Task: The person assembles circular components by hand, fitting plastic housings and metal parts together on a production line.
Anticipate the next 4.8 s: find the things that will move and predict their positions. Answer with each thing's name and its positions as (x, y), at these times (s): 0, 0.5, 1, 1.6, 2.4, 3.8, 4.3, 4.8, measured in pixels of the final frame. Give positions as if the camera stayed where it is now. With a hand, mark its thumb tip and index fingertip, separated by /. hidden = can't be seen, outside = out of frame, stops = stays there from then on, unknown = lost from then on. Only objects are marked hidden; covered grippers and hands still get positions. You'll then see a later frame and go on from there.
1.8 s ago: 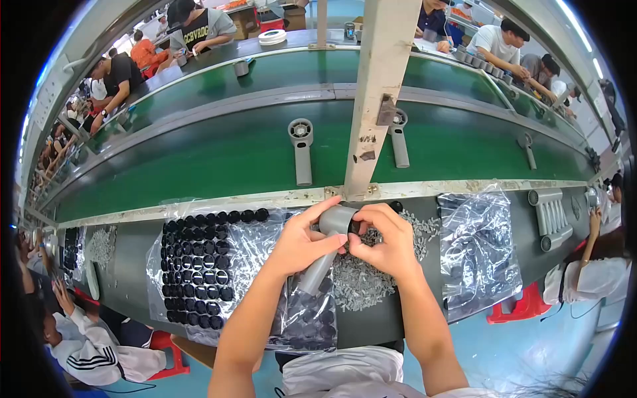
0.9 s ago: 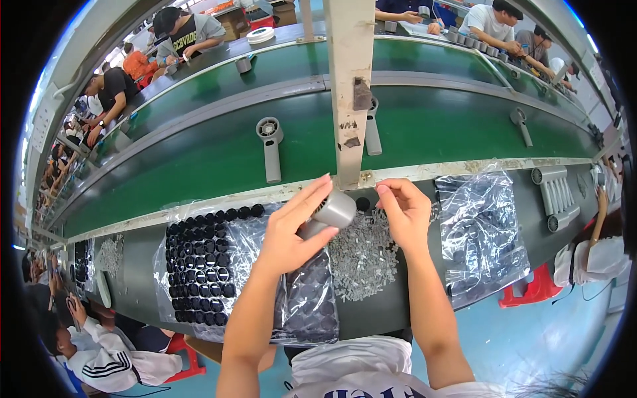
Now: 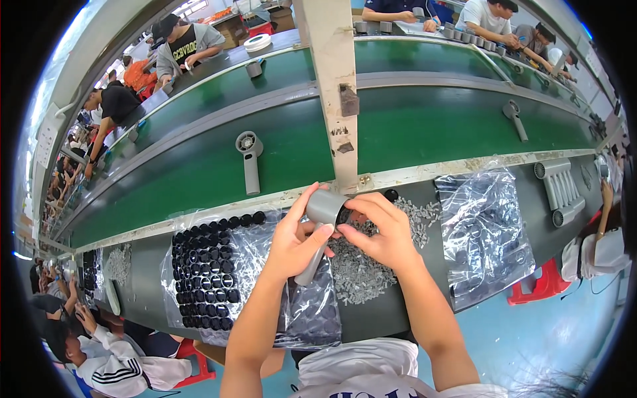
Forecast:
gray handheld fan housing: (320, 227) (301, 232) (333, 231) (288, 215) (255, 210) (285, 224) (301, 228) (315, 227)
gray handheld fan housing: (364, 129) (364, 129) (364, 129) (364, 129) (277, 142) (484, 216) stops
black round cap: (343, 215) (348, 212) (377, 190) (344, 226) stops
left hand: (330, 226)/(316, 183) (310, 220)/(307, 190) (333, 247)/(344, 208) (294, 200)/(290, 180) (251, 196)/(263, 180) (288, 226)/(289, 176) (313, 232)/(305, 180) (331, 235)/(317, 185)
right hand: (345, 228)/(348, 204) (350, 224)/(351, 202) (376, 196)/(380, 182) (361, 221)/(357, 204) (279, 172)/(274, 170) (377, 224)/(378, 218) (368, 225)/(371, 219) (335, 221)/(334, 215)

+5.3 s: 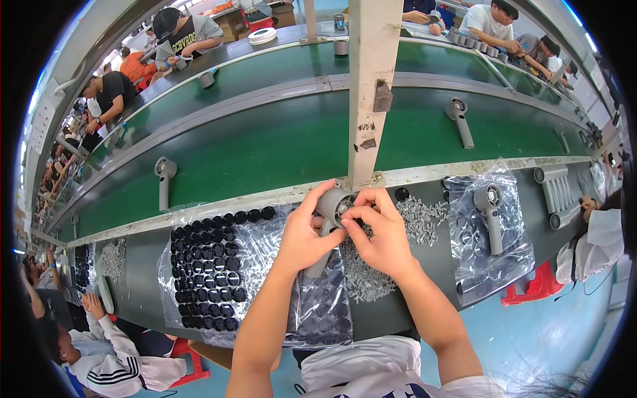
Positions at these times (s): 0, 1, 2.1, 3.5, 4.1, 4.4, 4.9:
gray handheld fan housing: (329, 225) (326, 230) (309, 222) (312, 225) (317, 225) (325, 230) (338, 236)
black round cap: (356, 224) (356, 224) (356, 224) (362, 215) (366, 213) (365, 207) (365, 199)
left hand: (341, 232)/(332, 183) (328, 227)/(332, 188) (308, 210)/(312, 182) (311, 211)/(315, 184) (317, 212)/(317, 183) (318, 209)/(325, 187) (343, 217)/(342, 192)
right hand: (347, 222)/(347, 215) (353, 237)/(338, 222) (371, 224)/(369, 211) (360, 231)/(368, 185) (369, 214)/(363, 199) (376, 206)/(367, 193) (373, 207)/(372, 187)

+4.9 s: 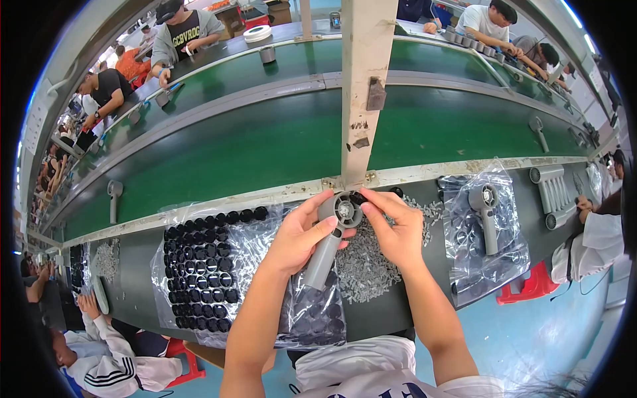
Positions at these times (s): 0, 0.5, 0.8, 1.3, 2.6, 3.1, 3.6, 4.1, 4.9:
black round cap: (358, 199) (354, 201) (352, 206) (348, 210) (344, 225) (348, 228) (350, 237) (353, 220) (353, 229)
left hand: (336, 217)/(335, 191) (332, 213)/(335, 194) (332, 215)/(335, 196) (334, 219)/(334, 196) (336, 229)/(334, 201) (340, 233)/(340, 198) (343, 237)/(336, 200) (332, 225)/(335, 199) (342, 239)/(337, 201)
right hand: (367, 207)/(365, 186) (360, 209)/(357, 192) (361, 214)/(354, 198) (359, 223)/(351, 209) (347, 227)/(364, 178) (349, 227)/(345, 195) (345, 250)/(345, 195) (355, 227)/(346, 193) (347, 241)/(341, 196)

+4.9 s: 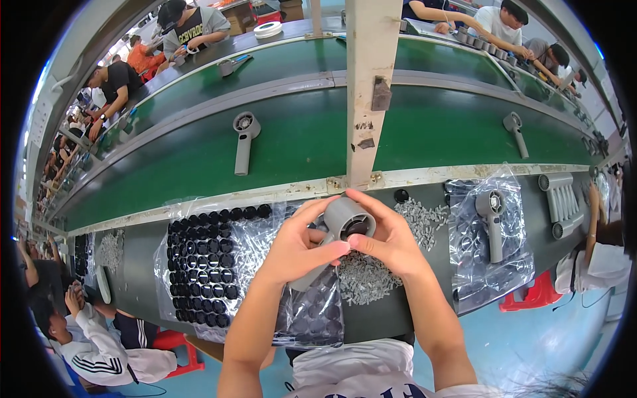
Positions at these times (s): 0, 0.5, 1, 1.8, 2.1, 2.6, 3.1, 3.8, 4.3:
gray handheld fan housing: (337, 235) (343, 232) (345, 215) (280, 132) (281, 126) (236, 136) stops
gray handheld fan housing: (493, 223) (493, 223) (493, 223) (493, 223) (493, 223) (493, 223) (497, 210) (338, 207) (344, 206)
black round cap: (357, 230) (357, 242) (360, 209) (283, 113) (277, 111) (234, 119) stops
small gray plastic piece: hidden hidden hidden hidden hidden hidden hidden (363, 212) (377, 206)
left hand: (344, 240)/(341, 201) (351, 248)/(341, 209) (343, 242)/(340, 200) (280, 137)/(282, 149) (286, 142)/(270, 141) (484, 258)/(482, 239) (497, 240)/(490, 235) (350, 234)/(324, 176) (354, 236)/(330, 185)
right hand: (349, 242)/(346, 196) (354, 242)/(346, 203) (351, 236)/(351, 193) (361, 220)/(358, 213) (355, 221)/(354, 219) (348, 224)/(348, 214) (347, 216)/(346, 209) (368, 207)/(371, 202) (383, 202)/(390, 198)

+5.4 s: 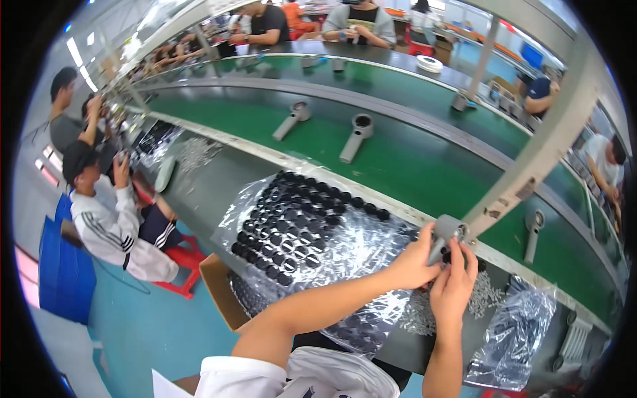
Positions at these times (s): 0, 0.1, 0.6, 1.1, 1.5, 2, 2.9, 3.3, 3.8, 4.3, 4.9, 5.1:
gray handheld fan housing: (444, 237) (445, 234) (454, 236) (456, 239) (454, 233) (432, 249) (429, 260) (427, 260) (424, 259) (427, 262) (430, 263) (433, 261)
black round cap: hidden hidden hidden hidden (366, 223) (468, 243) (459, 246) (452, 247) (450, 243) (445, 263) stops
left hand: (440, 264)/(433, 221) (439, 261)/(433, 219) (445, 257)/(450, 234) (451, 257)/(453, 229) (440, 244)/(444, 226) (437, 248)/(436, 223) (439, 256)/(441, 230) (439, 258)/(440, 229) (438, 253)/(439, 227) (439, 260)/(440, 234) (440, 269)/(442, 237) (440, 268)/(444, 235)
right hand: (450, 269)/(456, 242) (448, 269)/(454, 238) (361, 257)/(353, 245) (318, 268)/(319, 262) (379, 217)/(366, 220) (469, 251)/(474, 233) (458, 255)/(463, 239) (453, 260)/(455, 245) (454, 264)/(456, 242) (453, 262)/(468, 238) (453, 263)/(449, 242) (452, 261)/(452, 242)

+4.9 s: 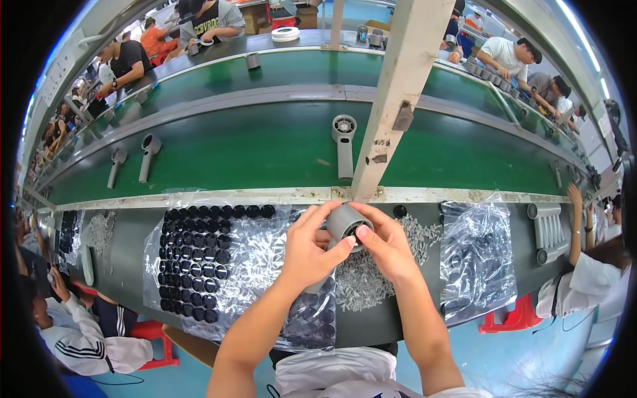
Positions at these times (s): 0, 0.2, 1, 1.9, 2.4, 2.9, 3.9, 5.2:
gray handheld fan housing: (338, 237) (341, 233) (350, 228) (348, 243) (349, 249) (359, 233) (320, 134) (303, 130)
black round cap: (358, 234) (357, 232) (356, 236) (370, 233) (370, 232) (377, 219) hidden (305, 111)
left hand: (350, 239)/(339, 204) (350, 238)/(339, 202) (349, 239)/(340, 204) (351, 257)/(345, 206) (356, 254)/(349, 209) (352, 251)/(337, 209) (309, 132)/(315, 145) (338, 213)/(341, 207)
right hand: (359, 228)/(351, 206) (357, 227)/(353, 204) (349, 251)/(353, 202) (358, 244)/(349, 205) (367, 229)/(352, 204) (366, 230)/(363, 193) (373, 219)/(370, 206) (366, 227)/(361, 214)

